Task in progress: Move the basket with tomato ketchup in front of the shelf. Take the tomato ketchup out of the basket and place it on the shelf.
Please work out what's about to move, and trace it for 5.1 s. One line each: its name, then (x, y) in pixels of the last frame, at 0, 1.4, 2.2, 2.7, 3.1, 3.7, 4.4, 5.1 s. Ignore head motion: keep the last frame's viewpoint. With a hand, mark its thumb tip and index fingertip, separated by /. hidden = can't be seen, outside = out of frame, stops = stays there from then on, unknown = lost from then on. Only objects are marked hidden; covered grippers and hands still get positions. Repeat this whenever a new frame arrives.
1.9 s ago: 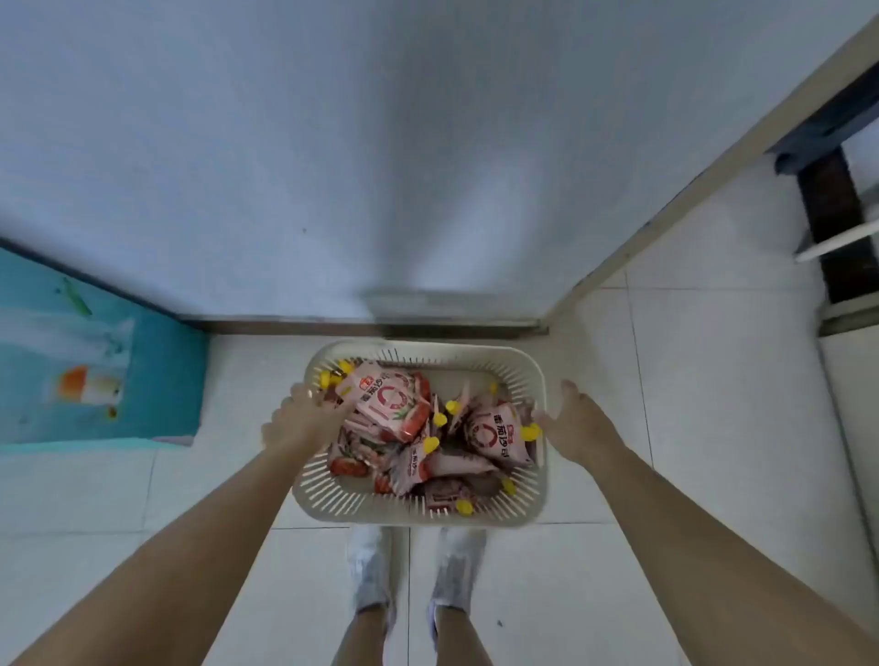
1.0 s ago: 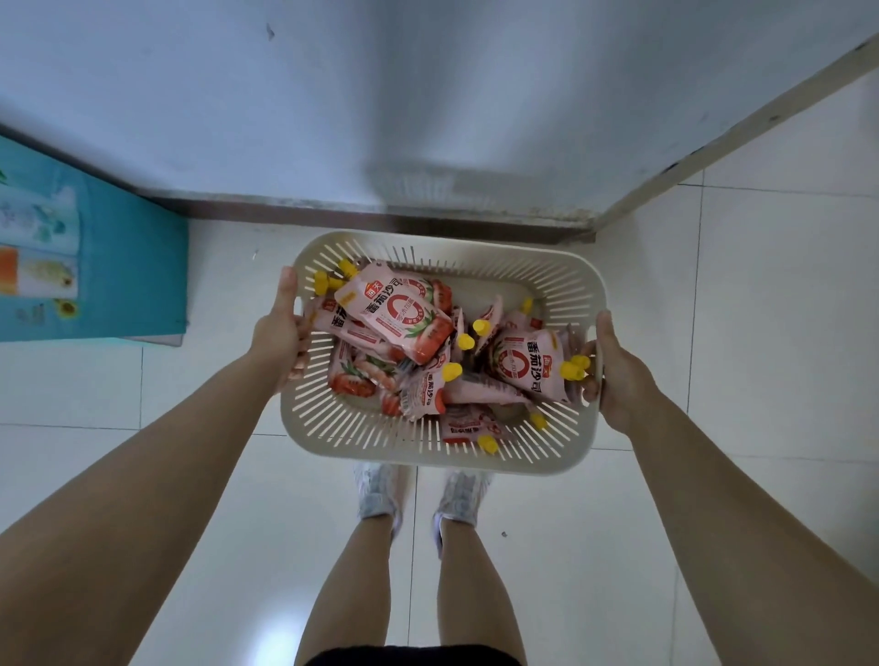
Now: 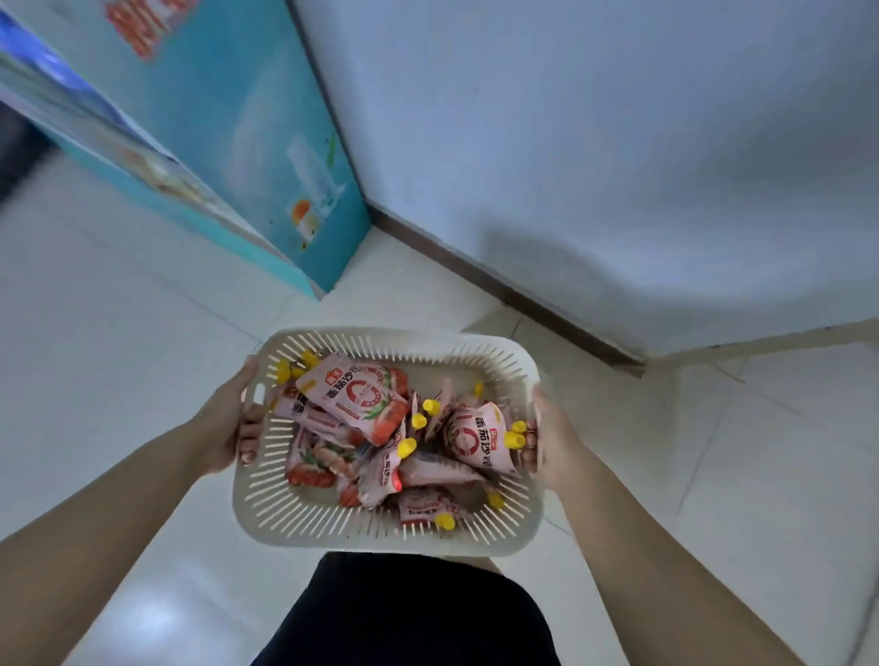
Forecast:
white slotted plastic basket: (389, 441) outside outside outside outside outside stops
pink ketchup pouch with yellow cap: (357, 397) outside outside outside outside outside outside outside
pink ketchup pouch with yellow cap: (380, 472) outside outside outside outside outside outside outside
pink ketchup pouch with yellow cap: (315, 419) outside outside outside outside hidden hidden outside
left hand: (254, 354)/(241, 413) outside unknown
right hand: (535, 386)/(503, 417) outside outside outside outside outside outside outside

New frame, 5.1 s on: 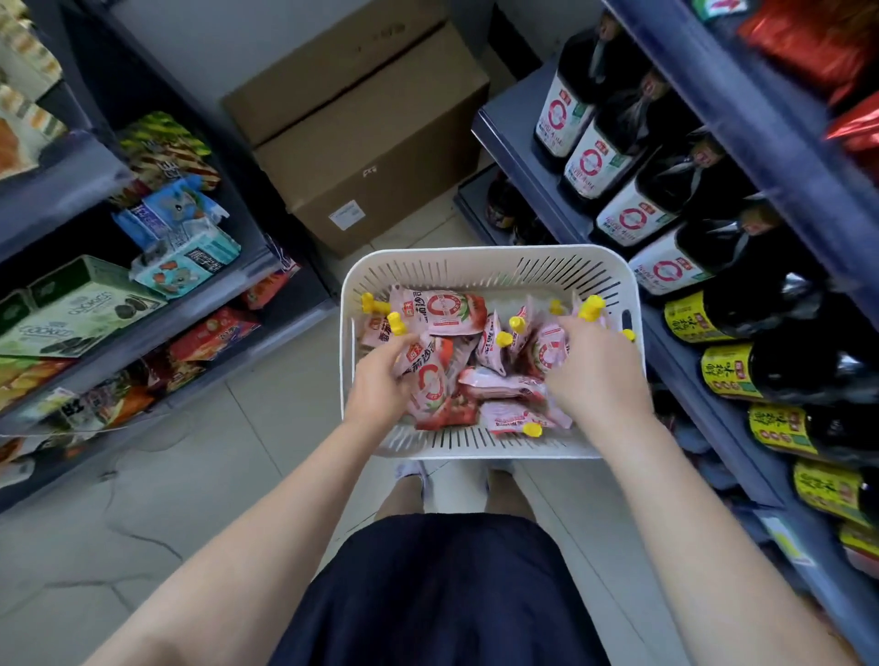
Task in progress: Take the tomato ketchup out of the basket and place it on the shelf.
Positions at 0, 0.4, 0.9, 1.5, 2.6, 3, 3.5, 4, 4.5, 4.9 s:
pink ketchup pouch with yellow cap: (423, 376) (430, 360) (434, 313) hidden hidden hidden hidden hidden hidden hidden
pink ketchup pouch with yellow cap: (566, 360) (524, 359) (557, 375) hidden hidden hidden hidden hidden hidden hidden
left hand: (411, 378)/(416, 339) (417, 359)/(428, 321) (418, 305)/(433, 238) unknown
right hand: (575, 369)/(553, 334) (499, 371)/(524, 297) (578, 379)/(555, 327) unknown

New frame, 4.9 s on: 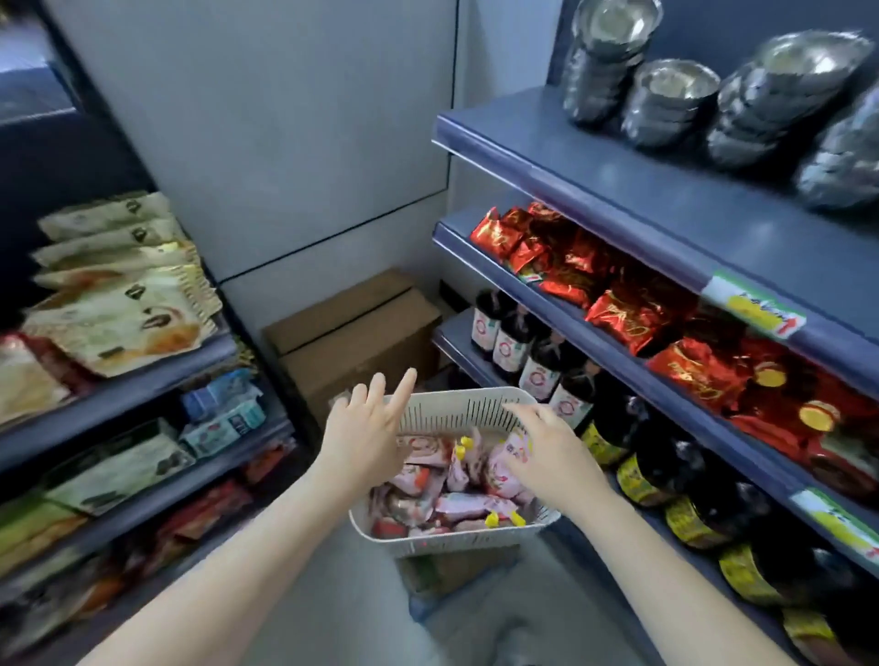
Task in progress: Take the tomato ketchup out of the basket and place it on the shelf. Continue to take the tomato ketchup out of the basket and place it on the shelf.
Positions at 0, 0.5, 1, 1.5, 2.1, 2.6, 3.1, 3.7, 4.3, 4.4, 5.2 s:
pink ketchup pouch with yellow cap: (457, 468) (457, 468) (454, 466) (431, 448) (427, 466) (436, 466) (421, 470) (461, 505) (438, 470) (433, 454) outside
pink ketchup pouch with yellow cap: (475, 456) (475, 456) (470, 459) (466, 443) (471, 482) (464, 460) (465, 484) (478, 484) (493, 465) (497, 449) outside
left hand: (416, 440)/(410, 362) (407, 467)/(401, 444) (458, 464)/(442, 425) (409, 456)/(423, 410) (414, 443)/(409, 447) (418, 451)/(423, 447) (406, 462)/(407, 436) (457, 528)/(454, 486) (442, 495)/(438, 431) (441, 472)/(421, 423) outside
right hand: (503, 448)/(503, 399) (492, 470)/(469, 439) (473, 471)/(470, 427) (459, 459)/(471, 411) (454, 477)/(475, 464) (474, 481)/(451, 428) (465, 486)/(476, 468) (467, 493)/(477, 465) (491, 477)/(479, 431) (498, 466)/(490, 416) outside

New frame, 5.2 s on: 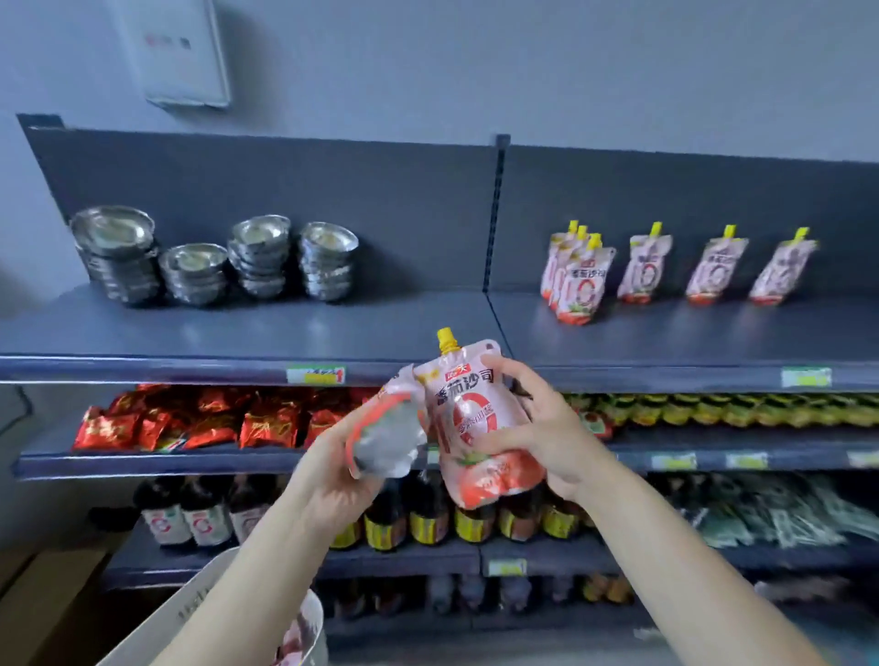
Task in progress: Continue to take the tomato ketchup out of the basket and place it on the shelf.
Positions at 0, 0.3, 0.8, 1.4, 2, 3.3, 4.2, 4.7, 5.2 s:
pink ketchup pouch with yellow cap: (389, 428) (545, 359) (653, 272) (659, 286) (651, 284) (682, 250) stops
pink ketchup pouch with yellow cap: (479, 427) (689, 379) (752, 302) (725, 295) (733, 294) (697, 276) (725, 237) (719, 242) (674, 288)
left hand: (401, 406)/(411, 406) (546, 335)/(564, 332) (679, 265)/(655, 243) (667, 289)/(662, 274) (658, 311)/(633, 269) (695, 313)/(668, 262) (733, 267)/(710, 236) (712, 290)/(686, 240) (679, 319)/(651, 267)
right hand: (472, 459)/(475, 360) (682, 405)/(691, 326) (742, 318)/(765, 267) (724, 305)/(748, 290) (727, 329)/(749, 288) (698, 288)/(706, 263) (733, 233)/(731, 221) (721, 248)/(733, 229) (673, 322)/(681, 284)

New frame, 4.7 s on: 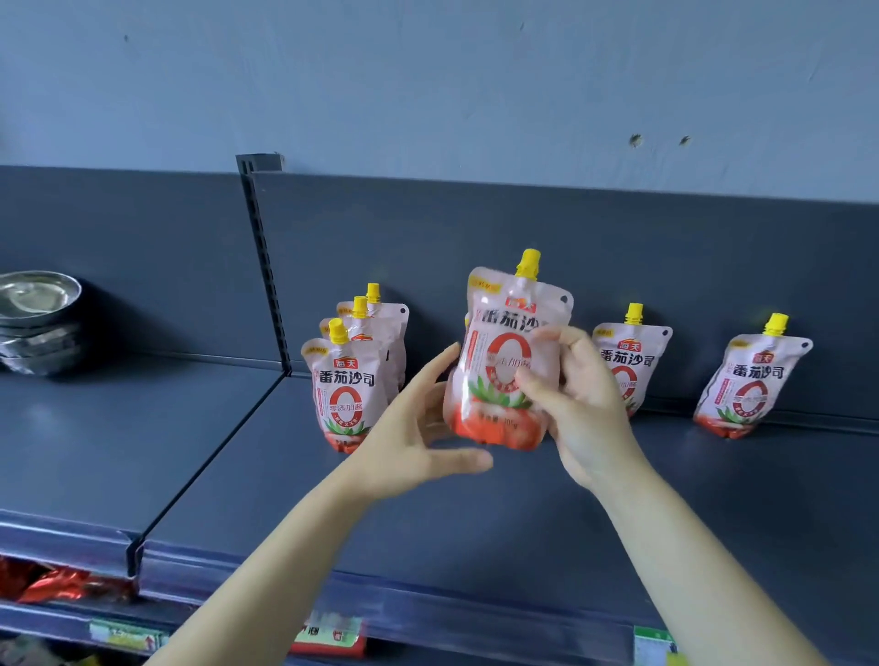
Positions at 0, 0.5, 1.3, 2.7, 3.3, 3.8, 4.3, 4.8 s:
pink ketchup pouch with yellow cap: (507, 361) (495, 413) (499, 411) stops
left hand: (485, 454)/(465, 347) (496, 468)/(459, 373) (468, 464)/(467, 391) (452, 410)/(463, 404) (455, 400)/(463, 402) (448, 411)/(458, 409) (450, 436)/(461, 425) (454, 438)/(460, 435)
right hand: (514, 372)/(531, 340) (492, 470)/(490, 412) (490, 462)/(509, 419) (544, 419)/(537, 411) (544, 416)/(538, 418) (543, 428)/(538, 430) (521, 462)/(525, 439) (535, 459)/(533, 447)

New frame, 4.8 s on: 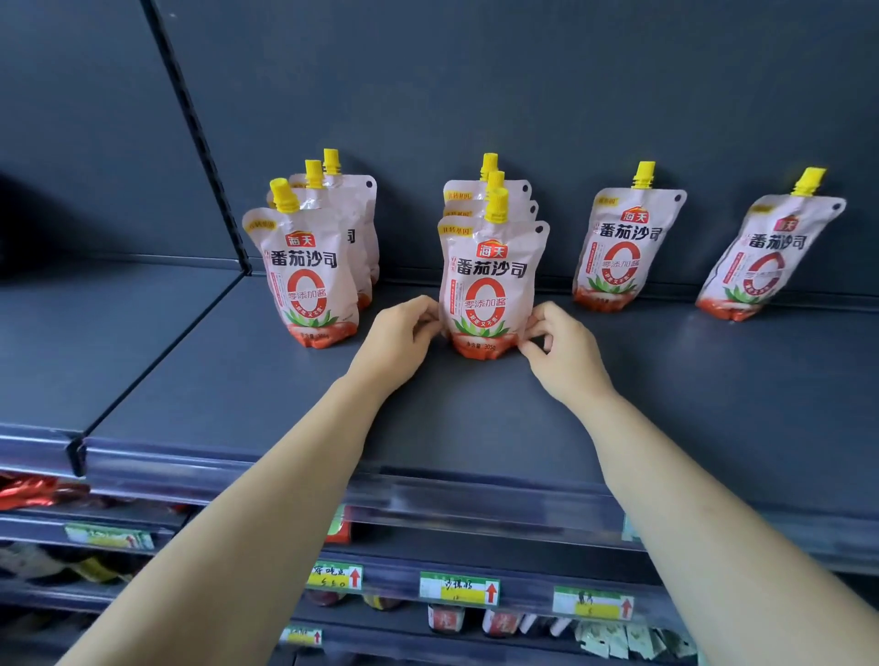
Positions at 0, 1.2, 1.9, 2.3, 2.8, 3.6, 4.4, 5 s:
left hand: (435, 328)/(442, 324) outside outside outside outside outside outside outside
right hand: (524, 346)/(523, 332) outside outside outside outside outside outside outside

